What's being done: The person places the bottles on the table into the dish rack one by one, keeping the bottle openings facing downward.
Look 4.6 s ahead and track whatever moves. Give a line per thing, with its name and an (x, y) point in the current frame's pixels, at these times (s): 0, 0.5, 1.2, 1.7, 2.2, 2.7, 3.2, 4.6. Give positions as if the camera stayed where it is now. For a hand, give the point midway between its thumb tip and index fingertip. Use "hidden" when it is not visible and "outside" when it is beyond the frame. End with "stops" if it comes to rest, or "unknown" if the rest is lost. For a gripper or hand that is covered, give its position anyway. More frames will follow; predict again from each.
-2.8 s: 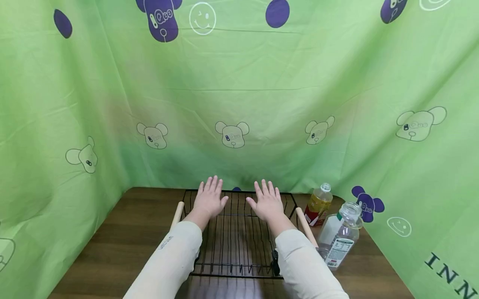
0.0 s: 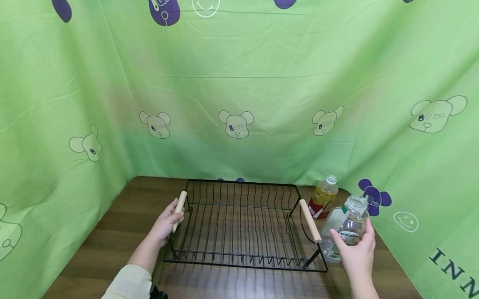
clear bottle with white and green label: (343, 229) (342, 230) (343, 226) (345, 209) (333, 188) (297, 185) (272, 189) (239, 208)
right hand: (364, 225) (362, 226) (365, 221) (371, 202) (360, 181) (321, 176) (290, 179) (249, 204)

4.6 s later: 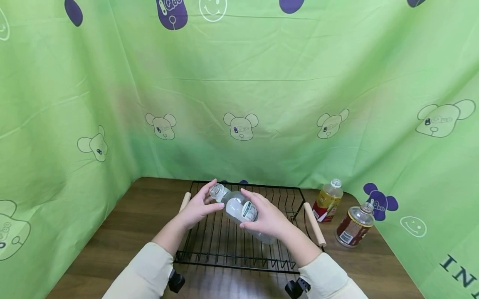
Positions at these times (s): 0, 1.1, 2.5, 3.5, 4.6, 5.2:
clear bottle with white and green label: (242, 210) (234, 202) (241, 195) (251, 191) (243, 186) (238, 189)
left hand: (231, 191) (226, 195) (223, 201) (234, 209) (201, 197) (199, 202)
right hand: (253, 206) (259, 201) (286, 188) (293, 183) (276, 168) (261, 168)

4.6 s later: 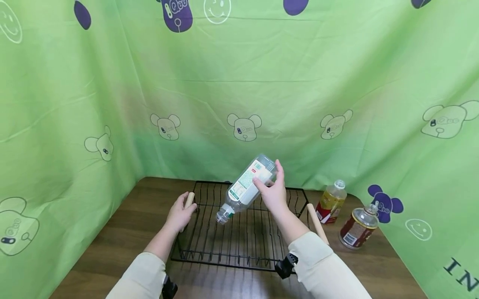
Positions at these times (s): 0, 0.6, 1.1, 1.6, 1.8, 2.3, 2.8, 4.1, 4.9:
clear bottle with white and green label: (246, 186) (241, 189) (236, 193) (232, 192) stops
right hand: (279, 168) (264, 168) (259, 170) (255, 167) (254, 167) (252, 166) (252, 168) (277, 164) (359, 180)

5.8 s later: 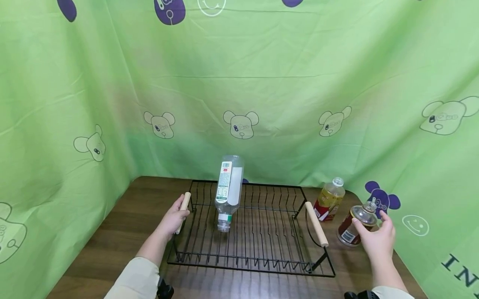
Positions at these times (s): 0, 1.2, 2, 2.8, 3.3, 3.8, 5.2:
bottle with maroon label: (356, 223) (359, 218) (337, 194) (297, 195) (279, 196) (263, 200) (247, 214)
left hand: (198, 203) (198, 203) (199, 203) (198, 203) (198, 203) (212, 190) (252, 206)
right hand: (384, 215) (379, 213) (357, 187) (312, 184) (291, 187) (274, 193) (254, 212)

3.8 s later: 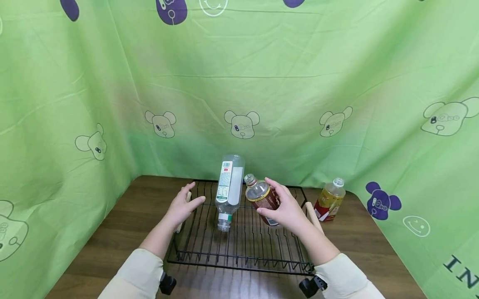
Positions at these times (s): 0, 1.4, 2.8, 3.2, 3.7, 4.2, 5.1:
bottle with maroon label: (263, 200) (246, 213) (240, 195) (246, 195) (250, 198) (253, 197) (260, 191)
left hand: (212, 189) (252, 205) (233, 192) (240, 200) (246, 205) (248, 204) (210, 191)
right hand: (274, 193) (254, 212) (274, 197) (276, 192) (279, 189) (282, 187) (283, 178)

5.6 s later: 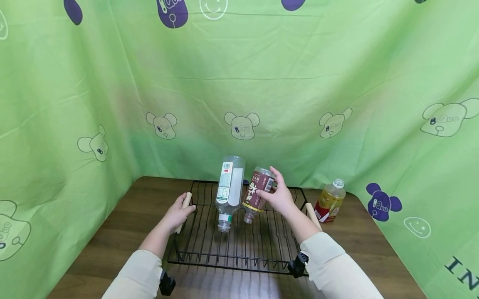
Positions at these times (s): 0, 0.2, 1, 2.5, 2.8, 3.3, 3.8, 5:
bottle with maroon label: (257, 192) (255, 194) (253, 202) stops
right hand: (277, 179) (274, 180) (269, 187) (269, 184) (281, 179) (310, 173) (341, 177) (351, 191)

